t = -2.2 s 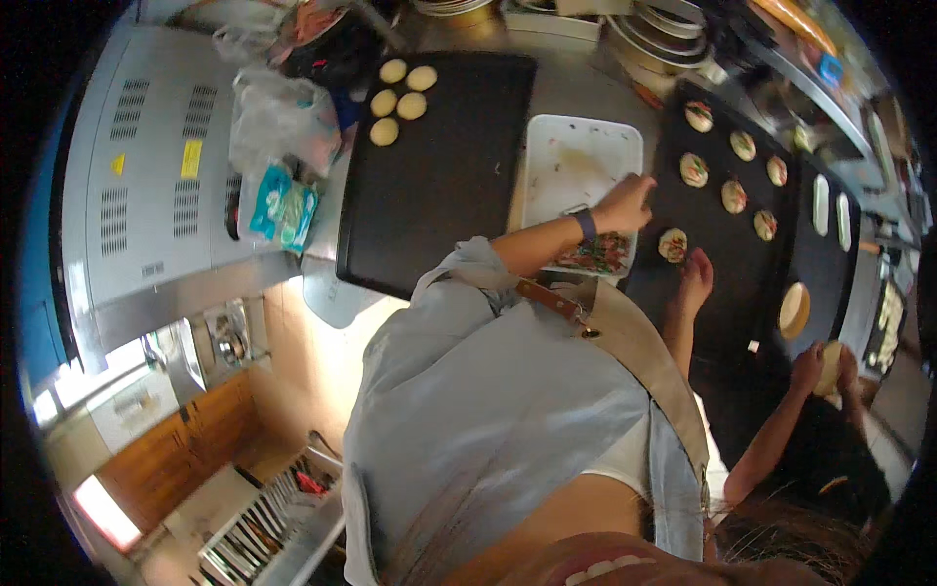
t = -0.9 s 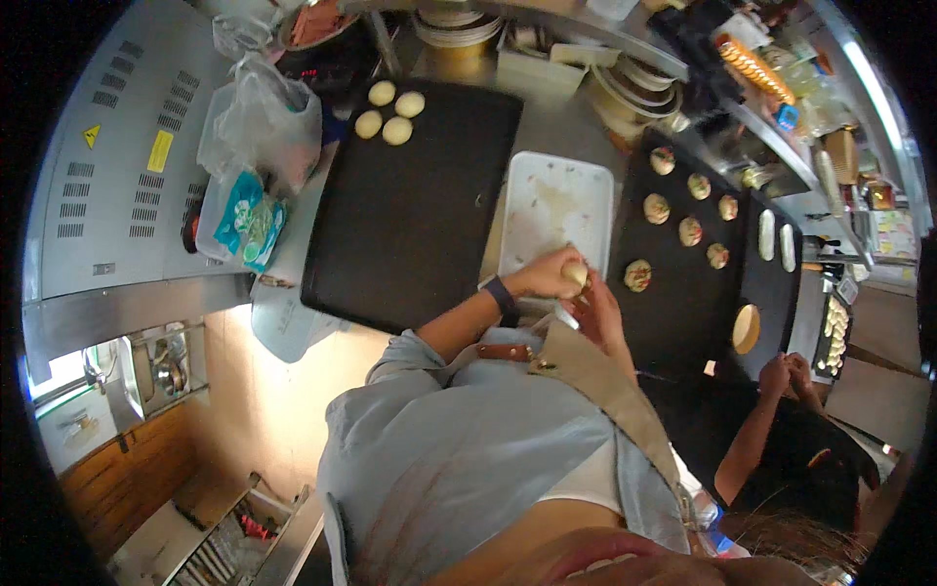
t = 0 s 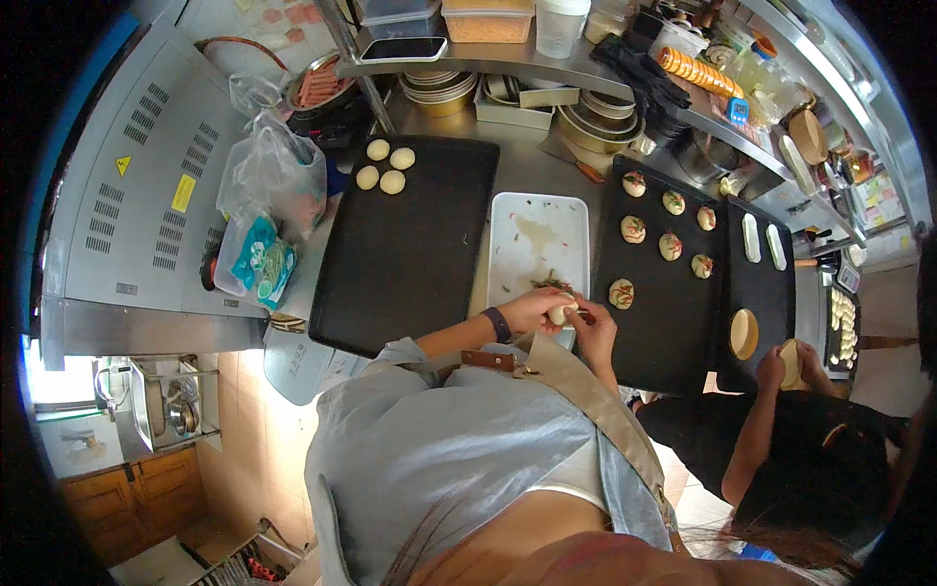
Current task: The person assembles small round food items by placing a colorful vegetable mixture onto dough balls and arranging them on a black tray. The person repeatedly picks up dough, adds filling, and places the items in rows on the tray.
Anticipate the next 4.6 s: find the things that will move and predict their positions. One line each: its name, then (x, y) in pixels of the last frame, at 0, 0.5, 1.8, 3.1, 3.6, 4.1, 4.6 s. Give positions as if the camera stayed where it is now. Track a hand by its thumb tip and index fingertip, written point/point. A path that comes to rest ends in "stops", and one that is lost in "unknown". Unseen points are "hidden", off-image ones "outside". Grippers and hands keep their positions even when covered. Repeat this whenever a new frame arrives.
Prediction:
round dough ball: (561, 312) (561, 305) (552, 298) (547, 299) (590, 293) (587, 303) (574, 292)
left hand: (568, 302)/(575, 300) (564, 301)/(575, 296) (549, 307)/(557, 298) (505, 277)/(508, 277) (539, 308)/(547, 303) (550, 284)/(550, 281) (551, 280)/(562, 271)
right hand: (568, 311)/(576, 299) (569, 307)/(580, 288) (554, 309)/(560, 291) (556, 307)/(546, 297) (596, 301)/(593, 286) (592, 310)/(590, 297) (583, 293)/(575, 281)

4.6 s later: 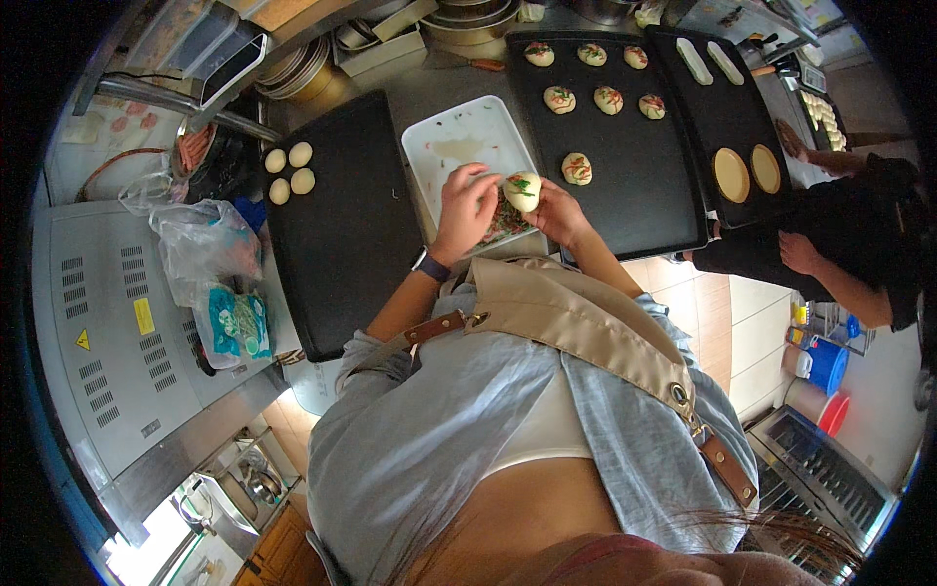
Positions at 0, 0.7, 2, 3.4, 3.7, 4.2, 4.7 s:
round dough ball: (523, 192) (531, 186) (531, 178) (536, 177) (562, 178) (629, 188) (628, 174)
left hand: (492, 192)/(498, 177) (499, 189)/(498, 183) (538, 192)/(540, 182) (529, 190)/(519, 155) (554, 197)/(570, 154) (621, 201)/(633, 176) (621, 202)/(621, 166)
right hand: (537, 186)/(523, 178) (545, 187)/(534, 175) (536, 182)/(525, 170) (546, 176)/(533, 165) (569, 178)/(557, 163) (644, 191)/(627, 187) (666, 202)/(655, 198)

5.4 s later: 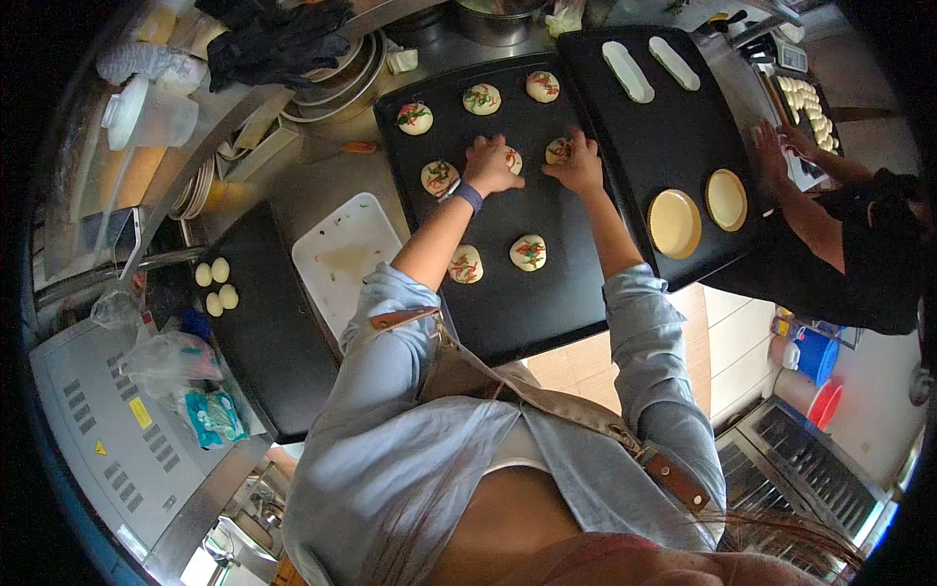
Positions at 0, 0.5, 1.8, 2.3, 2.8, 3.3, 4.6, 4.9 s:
round dough ball: (228, 296) (228, 296) (228, 296) (228, 296) (228, 296) (232, 294) (397, 318) (404, 304)
left hand: (518, 182)/(499, 138) (488, 178)/(469, 134) (484, 200)/(484, 200) (515, 263)/(524, 253) (324, 284)/(308, 268) (248, 282)/(225, 287) (358, 315)/(357, 302) (367, 309)/(361, 296)
right hand: (548, 170)/(572, 130) (559, 168)/(567, 127) (553, 278)/(569, 252) (535, 290)/(538, 268) (504, 311)/(498, 291) (400, 329)/(402, 312) (413, 313)/(409, 305) (424, 293)/(414, 279)

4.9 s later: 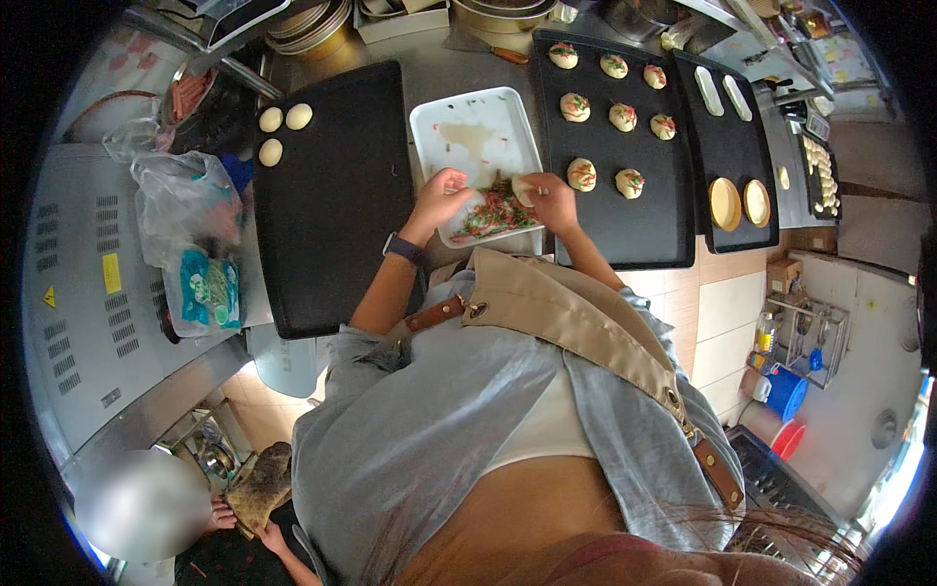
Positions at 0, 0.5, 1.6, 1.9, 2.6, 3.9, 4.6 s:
round dough ball: (524, 189) (548, 186) (532, 179) (531, 179) (532, 184) (523, 180) (421, 143)
left hand: (471, 191)/(465, 179) (493, 198)/(496, 193) (512, 198)/(527, 178) (517, 182)/(522, 164) (529, 181)/(528, 177) (525, 205)/(530, 153) (434, 158)/(423, 137)
right hand: (531, 193)/(526, 178) (568, 185)/(557, 176) (546, 179)/(536, 166) (544, 180)/(536, 169) (543, 181)/(535, 171) (538, 176)/(522, 166) (525, 163)/(494, 175)

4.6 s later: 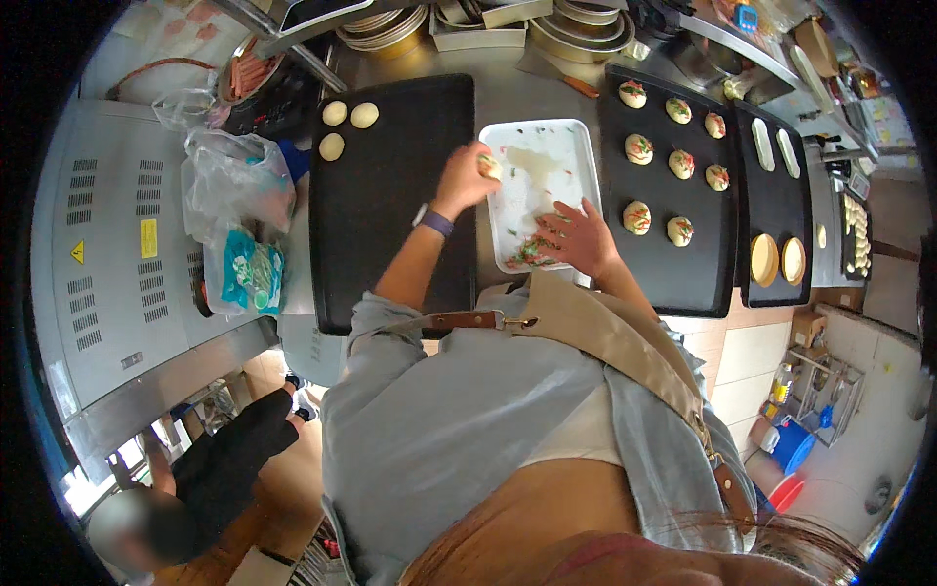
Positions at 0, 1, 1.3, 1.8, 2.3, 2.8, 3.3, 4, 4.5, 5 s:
round dough ball: (488, 167) (431, 107) stops
round dough ball: (365, 114) (365, 114) (356, 125) (367, 128) (521, 208) (595, 236) (569, 229) (601, 225) (581, 239) (598, 226)
left hand: (497, 182)/(488, 159) (398, 110)/(375, 98) (368, 131)/(339, 122) (368, 114)/(369, 113) (515, 203)/(526, 191) (559, 219)/(555, 211) (525, 235)/(518, 224) (557, 234)/(555, 204) (571, 246)/(579, 215) (579, 245)/(596, 218)
right hand: (586, 201)/(553, 206) (600, 224)/(581, 225) (568, 209)/(565, 193) (496, 188)/(487, 157) (569, 216)/(572, 180) (598, 233)/(594, 222) (568, 234)/(561, 229) (612, 221)/(602, 202) (594, 222)/(580, 214) (606, 219)/(598, 201)

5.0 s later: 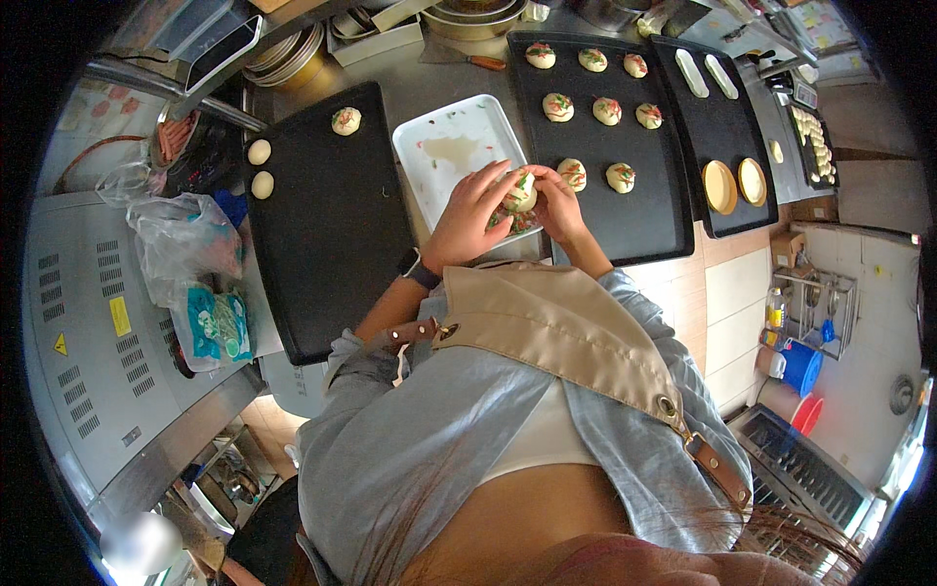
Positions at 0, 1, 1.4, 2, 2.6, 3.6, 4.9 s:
round dough ball: (520, 190) (527, 197) (520, 180) (499, 188) (382, 163) (298, 145) (322, 206)
left hand: (510, 215)/(519, 184) (494, 182)/(489, 179) (504, 207)/(517, 180) (510, 211)/(501, 166) (399, 171)/(389, 159) (307, 156)/(288, 128) (329, 213)/(316, 199)
right hand: (537, 184)/(525, 168) (545, 193)/(533, 181) (537, 172)/(524, 164) (514, 181)/(501, 171) (502, 170)/(487, 171) (500, 187)/(491, 189) (492, 193)/(484, 193)

